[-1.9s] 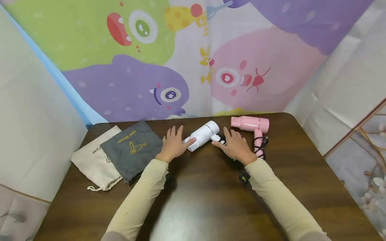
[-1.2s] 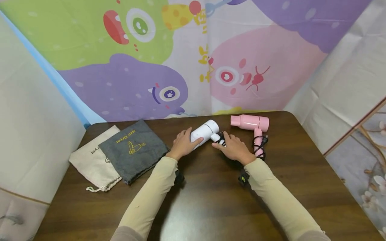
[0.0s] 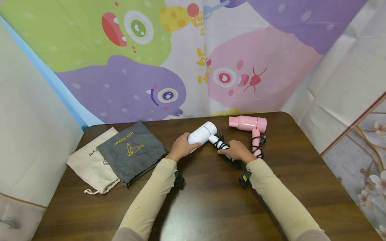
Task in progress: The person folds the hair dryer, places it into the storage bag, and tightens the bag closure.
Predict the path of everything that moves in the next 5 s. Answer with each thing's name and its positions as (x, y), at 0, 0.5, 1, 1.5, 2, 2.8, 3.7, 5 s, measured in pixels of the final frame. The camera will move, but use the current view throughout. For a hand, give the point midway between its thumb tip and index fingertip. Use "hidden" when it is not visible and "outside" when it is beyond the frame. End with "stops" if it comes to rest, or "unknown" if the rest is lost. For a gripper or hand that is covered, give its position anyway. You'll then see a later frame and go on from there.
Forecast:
white hair dryer with black cord: (207, 135) (205, 135) (200, 135) (197, 137) (197, 141) (198, 144) (200, 144) (198, 146)
left hand: (194, 138) (191, 138) (186, 140) (181, 139) (184, 139) (189, 142) (191, 139) (185, 137)
right hand: (219, 149) (218, 146) (214, 147) (213, 146) (214, 148) (216, 150) (210, 146) (210, 146)

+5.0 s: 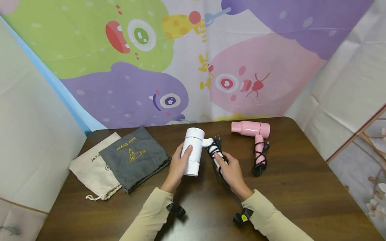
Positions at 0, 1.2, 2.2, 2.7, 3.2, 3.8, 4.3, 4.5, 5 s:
left hand: (187, 142) (188, 145) (186, 145) (184, 144) (185, 146) (185, 146) (185, 147) (185, 148) (178, 149)
right hand: (213, 152) (213, 153) (208, 151) (204, 156) (205, 156) (205, 154) (205, 152) stops

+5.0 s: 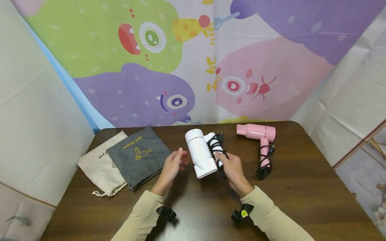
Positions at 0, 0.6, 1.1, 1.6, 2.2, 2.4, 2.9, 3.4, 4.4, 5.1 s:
white hair dryer with black cord: (206, 153) (206, 154) (207, 155) (206, 155) (207, 155) (207, 156) (207, 156) (206, 157) (201, 165) (200, 169)
dark gray drawstring bag: (140, 156) (140, 156) (140, 156) (140, 156) (140, 155) (140, 155) (141, 156) (146, 158) (154, 158) (159, 159)
left hand: (183, 149) (169, 153) (155, 161) (155, 168) (154, 170) (153, 168) (153, 162) (157, 153) (173, 145) (181, 146)
right hand: (213, 153) (213, 154) (214, 155) (214, 155) (214, 154) (214, 154) (214, 154) (214, 156) (209, 162) (205, 165)

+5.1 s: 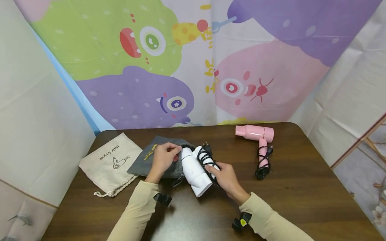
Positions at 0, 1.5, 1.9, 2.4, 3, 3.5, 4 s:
white hair dryer with black cord: (199, 169) (197, 177) (197, 180) (201, 177) (200, 177) (199, 175) (199, 173)
dark gray drawstring bag: (159, 159) (164, 162) (170, 161) (178, 154) (179, 155) (178, 155) (180, 152)
left hand: (180, 147) (189, 148) (195, 148) (195, 156) (189, 161) (189, 159) (192, 159)
right hand: (205, 166) (202, 173) (199, 174) (203, 169) (205, 168) (205, 168) (205, 164)

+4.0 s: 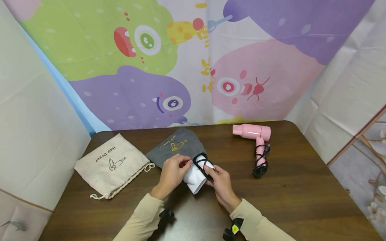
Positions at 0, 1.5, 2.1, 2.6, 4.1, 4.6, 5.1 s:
dark gray drawstring bag: (177, 152) (181, 150) (179, 150) (185, 142) (181, 160) stops
left hand: (190, 159) (189, 163) (199, 150) (192, 156) (198, 166) (199, 168) (199, 173)
right hand: (202, 164) (204, 160) (198, 163) (204, 157) (195, 169) (212, 170) (212, 169)

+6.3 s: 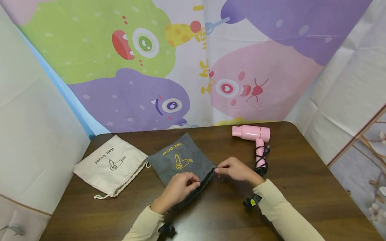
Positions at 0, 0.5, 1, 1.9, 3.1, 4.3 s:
left hand: (197, 181) (189, 189) (179, 202) (180, 198) (181, 191) (172, 188)
right hand: (213, 171) (214, 169) (215, 168) (216, 166) (217, 161) (221, 159)

